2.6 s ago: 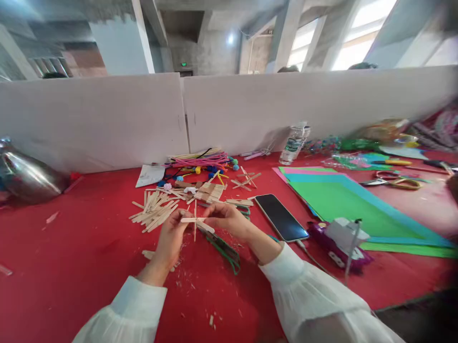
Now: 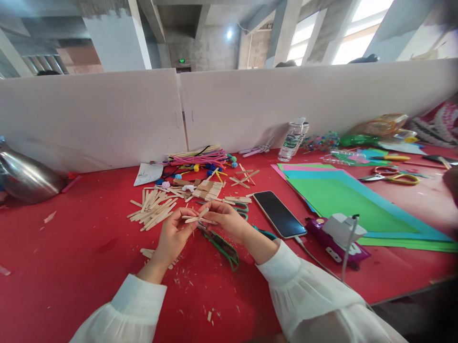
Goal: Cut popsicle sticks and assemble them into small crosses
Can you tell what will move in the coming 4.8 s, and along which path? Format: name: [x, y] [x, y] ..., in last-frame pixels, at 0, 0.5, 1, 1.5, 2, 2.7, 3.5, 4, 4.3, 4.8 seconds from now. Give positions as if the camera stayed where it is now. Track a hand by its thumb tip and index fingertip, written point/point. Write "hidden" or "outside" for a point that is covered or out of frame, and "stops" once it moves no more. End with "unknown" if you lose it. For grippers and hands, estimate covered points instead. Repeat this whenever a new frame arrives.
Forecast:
three-stick wooden cross: [198, 219] [197, 220] [193, 216] [192, 212] stops
left hand: [199, 221]/[195, 219] [197, 218]/[193, 215] [190, 214]/[186, 213] [188, 212]/[183, 214] [198, 216]/[194, 215] [195, 215]/[194, 213] [190, 211]/[190, 213] stops

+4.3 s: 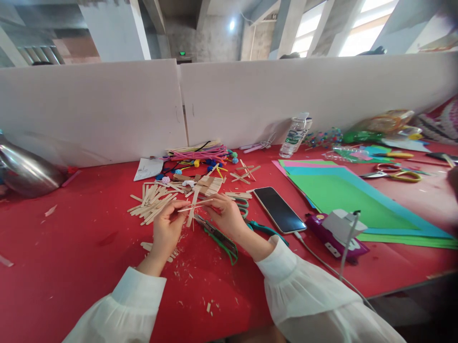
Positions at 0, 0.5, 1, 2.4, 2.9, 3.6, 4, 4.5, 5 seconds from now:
three-stick wooden cross: [193, 207] [194, 206] [193, 204] [196, 207] [195, 210] [196, 218] [197, 220] [198, 220] [211, 200]
left hand: [190, 208]/[191, 206] [188, 207]/[188, 205] [187, 205]/[185, 204] [194, 212]/[189, 210] [193, 212]/[189, 209] [195, 215]/[192, 212] [197, 217]/[194, 208] [190, 206]/[189, 203] [197, 221]/[189, 217]
right hand: [205, 206]/[197, 207] [204, 206]/[198, 207] [200, 208]/[195, 208] [201, 207]/[204, 216] [201, 211]/[203, 218] [202, 211]/[201, 213] [199, 215]/[197, 207] [205, 214]/[203, 214] [218, 199]/[216, 198]

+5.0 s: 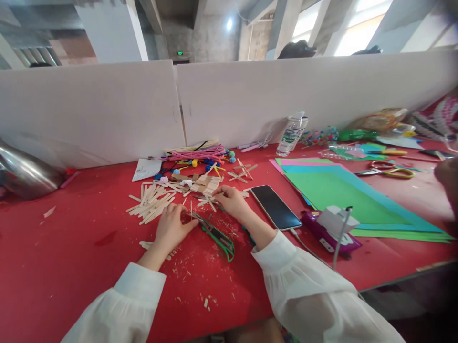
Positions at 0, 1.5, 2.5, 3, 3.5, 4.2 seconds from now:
interlocked popsicle stick cross: [191, 212] [158, 192] [192, 203] [189, 204] stops
left hand: [195, 220]/[187, 216] [161, 197]/[160, 192] [190, 207]/[187, 213] [189, 207]/[186, 214] [184, 206]/[185, 213] [188, 208]/[184, 217]
right hand: [216, 197]/[213, 197] [176, 218]/[176, 222] [199, 208]/[199, 212] [195, 206]/[199, 217] [192, 209]/[195, 216] [193, 209]/[201, 221]

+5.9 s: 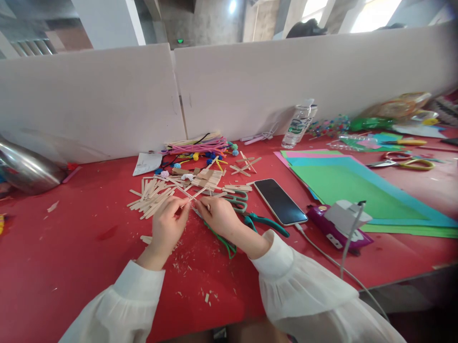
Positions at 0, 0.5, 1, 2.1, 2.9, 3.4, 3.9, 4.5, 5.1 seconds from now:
left hand: [188, 204]/[190, 204] [189, 203]/[190, 204] [189, 204]/[191, 208] [189, 204]/[191, 210] [185, 199]/[185, 203] [180, 197]/[182, 202] [184, 201]/[186, 203] [192, 206]/[187, 204] [189, 206]/[186, 200]
right hand: [197, 203]/[202, 215] [197, 204]/[200, 210] [199, 205]/[200, 210] [198, 205]/[200, 210] [199, 197]/[201, 197] [209, 191]/[209, 189] [204, 197]/[201, 197] [204, 205]/[199, 197] [205, 197]/[202, 195]

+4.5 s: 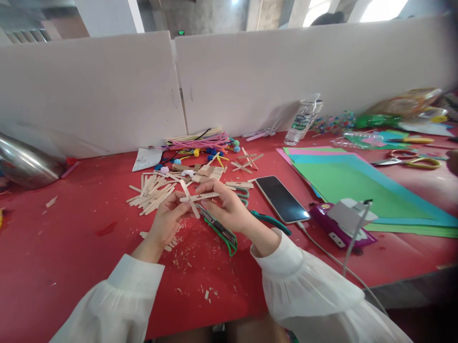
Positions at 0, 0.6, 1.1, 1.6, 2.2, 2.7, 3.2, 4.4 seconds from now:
single notched popsicle stick: [200, 197] [191, 197] [192, 196] [194, 197] [192, 196] [190, 199] [189, 196] [188, 195]
left hand: [192, 202]/[187, 201] [189, 203]/[186, 197] [189, 202]/[184, 195] [190, 203]/[185, 196] [189, 199]/[180, 191] [196, 205]/[187, 189] [193, 200]/[182, 188] [191, 199]/[180, 191]
right hand: [204, 202]/[199, 194] [206, 193]/[203, 192] [206, 192]/[205, 191] [206, 196]/[205, 194] [203, 198]/[199, 198] [203, 201]/[200, 202] [203, 197]/[198, 199] [197, 202]/[195, 201]

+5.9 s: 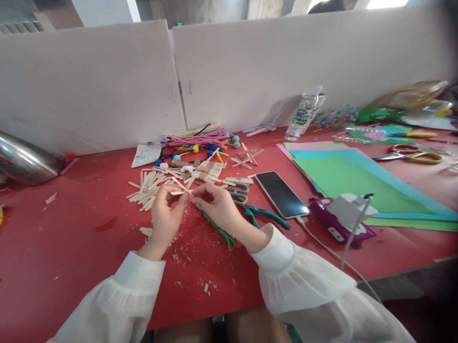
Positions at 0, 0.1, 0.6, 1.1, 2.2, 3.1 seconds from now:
left hand: [188, 194]/[179, 193] [189, 194]/[180, 192] [173, 184]/[188, 187] [196, 199]/[194, 197] [193, 196]/[192, 193] [192, 194]/[191, 195]
right hand: [193, 199]/[193, 198] [193, 198]/[194, 197] [197, 192]/[201, 194] [197, 194]/[201, 195] [203, 188]/[197, 178] [191, 203]/[191, 193]

